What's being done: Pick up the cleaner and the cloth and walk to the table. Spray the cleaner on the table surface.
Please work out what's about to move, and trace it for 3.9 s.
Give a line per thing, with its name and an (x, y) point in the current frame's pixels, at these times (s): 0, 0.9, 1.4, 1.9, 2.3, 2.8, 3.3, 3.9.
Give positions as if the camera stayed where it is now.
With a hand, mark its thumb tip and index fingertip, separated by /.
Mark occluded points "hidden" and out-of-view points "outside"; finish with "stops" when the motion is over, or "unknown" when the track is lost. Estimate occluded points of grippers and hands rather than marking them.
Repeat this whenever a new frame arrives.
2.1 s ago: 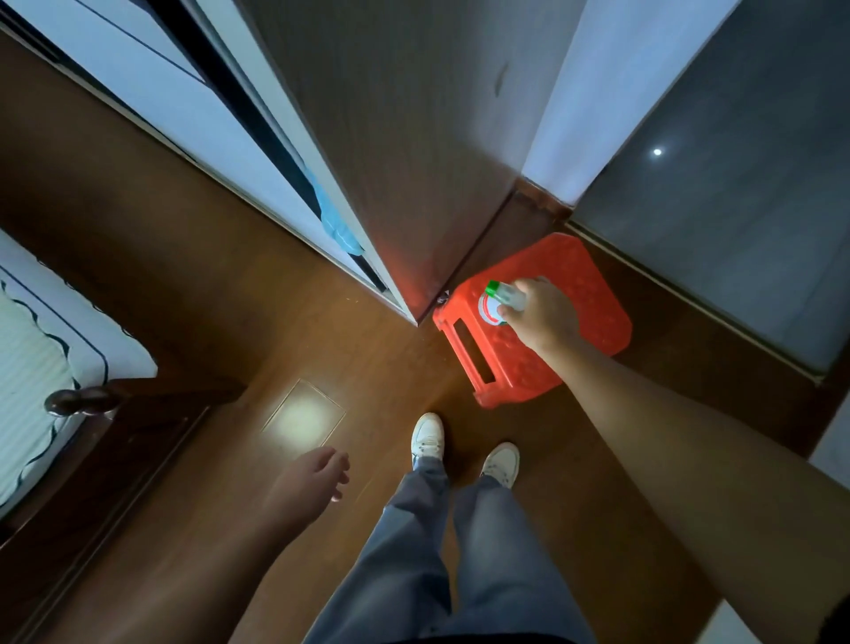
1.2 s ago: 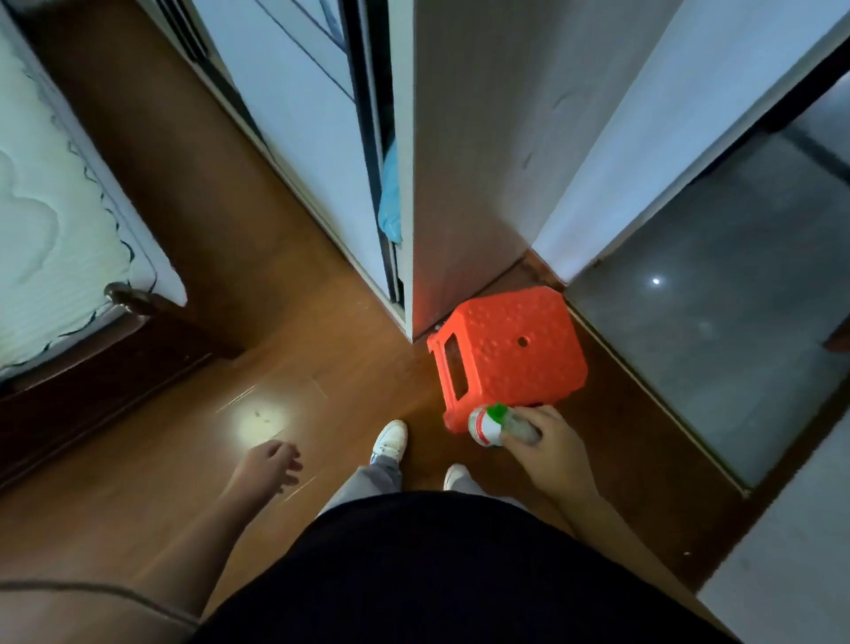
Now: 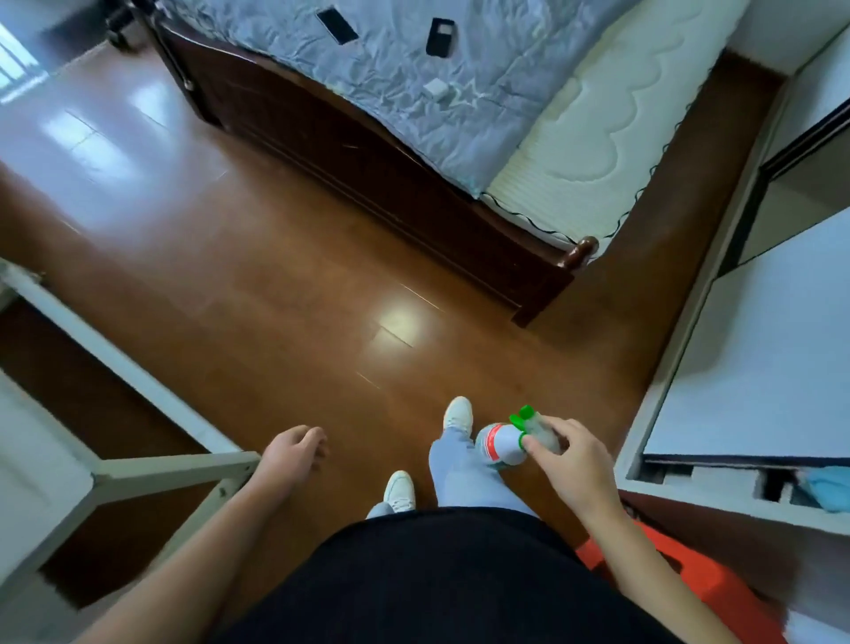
white spray bottle with green nozzle: (510, 440) (290, 243) (137, 171) outside outside outside outside outside
left hand: (320, 432)/(329, 448) (224, 450)/(243, 453) (63, 305)/(87, 305) (75, 360)/(94, 349) outside outside outside outside
right hand: (525, 437)/(532, 419) (294, 233)/(292, 225) (135, 161)/(134, 158) outside outside outside outside outside

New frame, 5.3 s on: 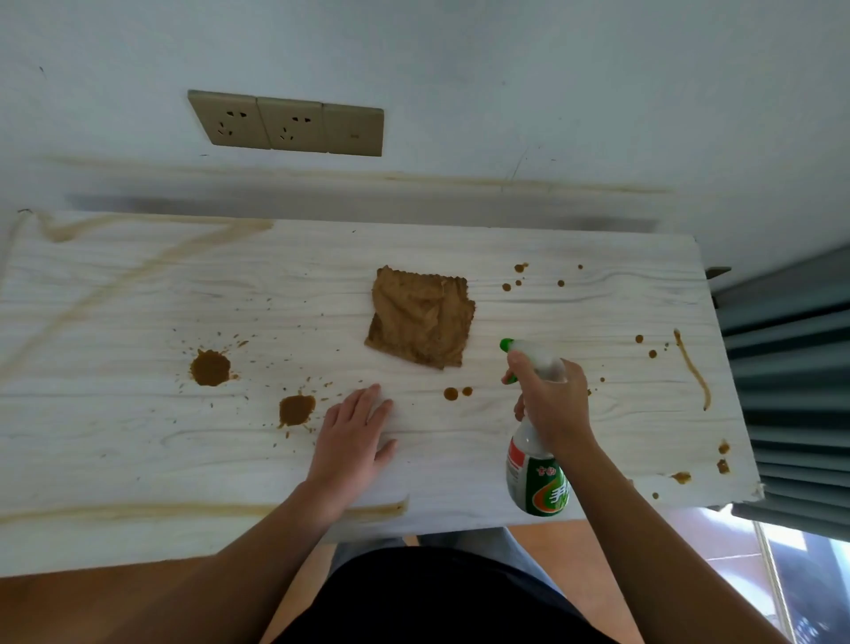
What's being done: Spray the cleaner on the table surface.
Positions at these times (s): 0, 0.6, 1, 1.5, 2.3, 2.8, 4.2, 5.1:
white spray bottle with green nozzle: (537, 438) (547, 465) (533, 453) (509, 404) (534, 423) (557, 436) (579, 372) (678, 249)
left hand: (390, 447)/(382, 409) (395, 436)/(386, 397) (393, 440)/(385, 401) (391, 445)/(383, 407) (392, 445)/(383, 406) (394, 443)/(384, 404) (407, 439)/(396, 417) (434, 445)/(419, 418)
right hand: (513, 355)/(510, 378) (530, 373)/(524, 395) (510, 365)/(504, 379) (474, 320)/(474, 345) (510, 337)/(506, 360) (536, 351)/(534, 377) (595, 346)/(603, 329) (716, 220)/(721, 234)

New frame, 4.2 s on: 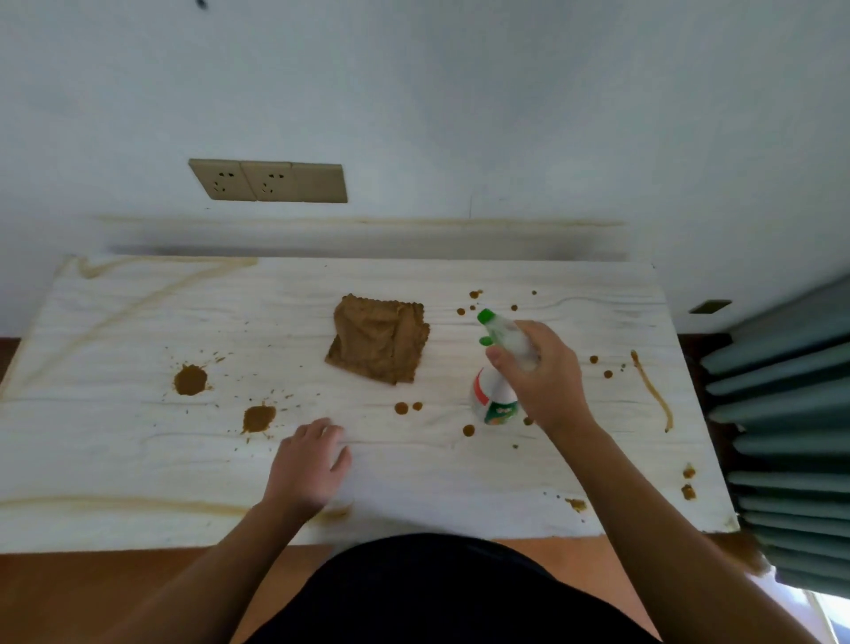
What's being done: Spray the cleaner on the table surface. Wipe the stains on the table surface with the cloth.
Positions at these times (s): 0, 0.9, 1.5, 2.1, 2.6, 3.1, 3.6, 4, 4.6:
white spray bottle with green nozzle: (499, 378) (614, 271) stops
brown cloth: (380, 339) (380, 339) (380, 339) (380, 339) (371, 336) (366, 335) (509, 318) (476, 345) (514, 314)
left hand: (347, 444)/(343, 425) (379, 454)/(370, 430) (380, 451)/(371, 429) (289, 450)/(284, 441) (259, 393)/(260, 387) (307, 379)/(307, 360) (367, 384)/(359, 365) (376, 397)/(363, 377) (392, 361)/(380, 342)
right hand: (490, 346)/(503, 333) (633, 240)/(644, 253) (566, 420)/(556, 425) (402, 381)/(413, 374) (379, 331)/(398, 332) (372, 336)/(380, 333) (505, 325)/(512, 315) (475, 368)/(475, 347) (510, 339)/(520, 310)

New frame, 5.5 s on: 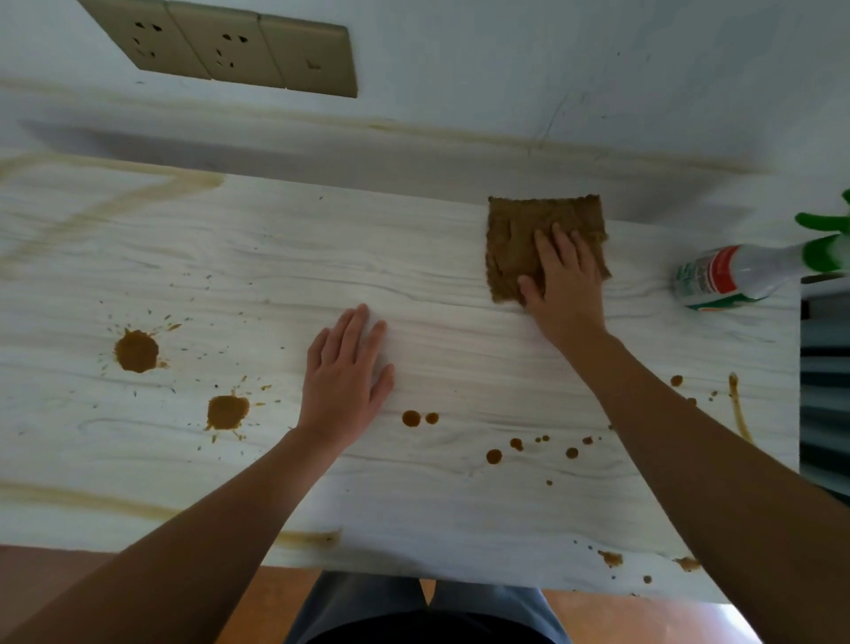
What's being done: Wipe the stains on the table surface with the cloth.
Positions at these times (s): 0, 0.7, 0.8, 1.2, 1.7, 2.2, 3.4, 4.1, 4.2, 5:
brown cloth: (545, 247) (484, 344) (481, 331) (454, 239) (455, 403) (418, 368) (647, 440) (663, 453) (688, 441) (749, 430)
left hand: (386, 364)/(373, 322) (385, 364)/(374, 322) (385, 363)/(374, 322) (385, 364)/(375, 320) (366, 396)/(361, 360) (347, 426)/(341, 383) (440, 494)/(428, 448) (460, 499)/(447, 450) (462, 498)/(447, 451) (556, 460)/(536, 415)
right hand: (524, 277)/(544, 236) (471, 396)/(486, 350) (469, 376)/(483, 328) (444, 273)/(454, 231) (438, 450)/(449, 405) (399, 423)/(403, 374) (623, 475)/(650, 433) (643, 490)/(665, 446) (660, 475)/(688, 434) (731, 465)/(748, 423)

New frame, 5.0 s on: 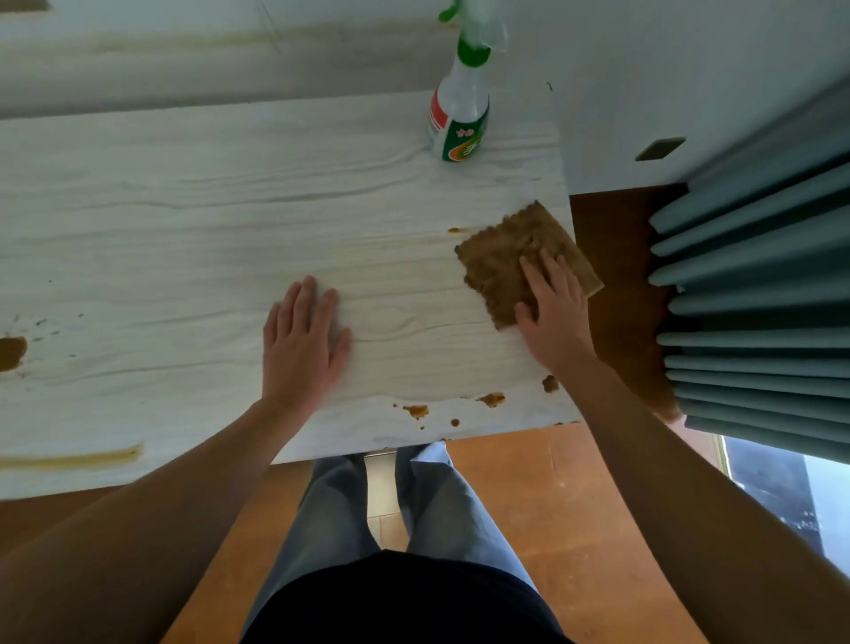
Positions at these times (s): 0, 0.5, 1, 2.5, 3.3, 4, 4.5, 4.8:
brown cloth: (525, 263) (445, 277) (477, 209) (427, 297) (384, 347) (355, 317) (514, 356) (475, 372)
left hand: (342, 329)/(325, 295) (344, 328)/(325, 294) (343, 330)/(325, 293) (300, 335)/(279, 297) (290, 345)/(277, 301) (276, 360)/(268, 314) (350, 390)/(341, 344) (375, 388)/(360, 348)
right hand: (520, 302)/(528, 259) (444, 332)/(436, 290) (452, 254)/(467, 209) (415, 334)/(421, 291) (376, 399)/(385, 352) (330, 336)/(356, 298) (500, 375)/(531, 343) (449, 396)/(464, 358)

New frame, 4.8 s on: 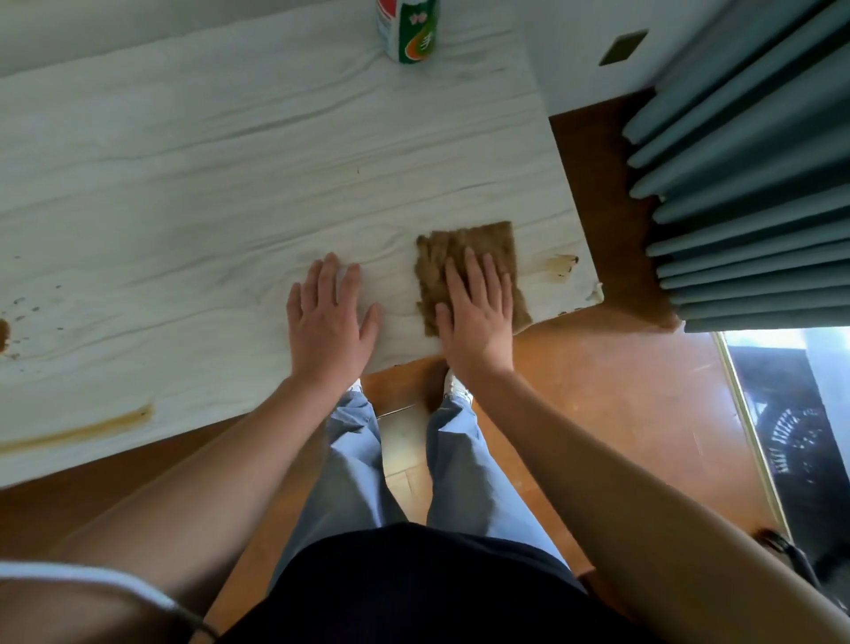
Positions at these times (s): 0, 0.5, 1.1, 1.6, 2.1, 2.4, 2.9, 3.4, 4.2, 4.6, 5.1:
brown cloth: (470, 276) (545, 252) (528, 285) (443, 234) (433, 264) (363, 198) (330, 317) (288, 256) (312, 319) (285, 315) (189, 355)
left hand: (372, 307)/(350, 272) (379, 312)/(350, 274) (379, 312)/(351, 275) (347, 309)/(324, 277) (283, 331)/(263, 296) (250, 324)/(237, 291) (205, 330)/(180, 295) (197, 332)/(176, 293) (164, 396)/(157, 374) (86, 469)/(76, 443) outside
right hand: (448, 304)/(456, 266) (545, 267)/(554, 226) (528, 317)/(529, 274) (421, 259)/(424, 218) (440, 289)/(433, 246) (343, 217)/(347, 177) (342, 344)/(333, 300) (267, 281)/(272, 237) (327, 358)/(316, 319) (291, 353)/(276, 316) (182, 399)/(180, 359)

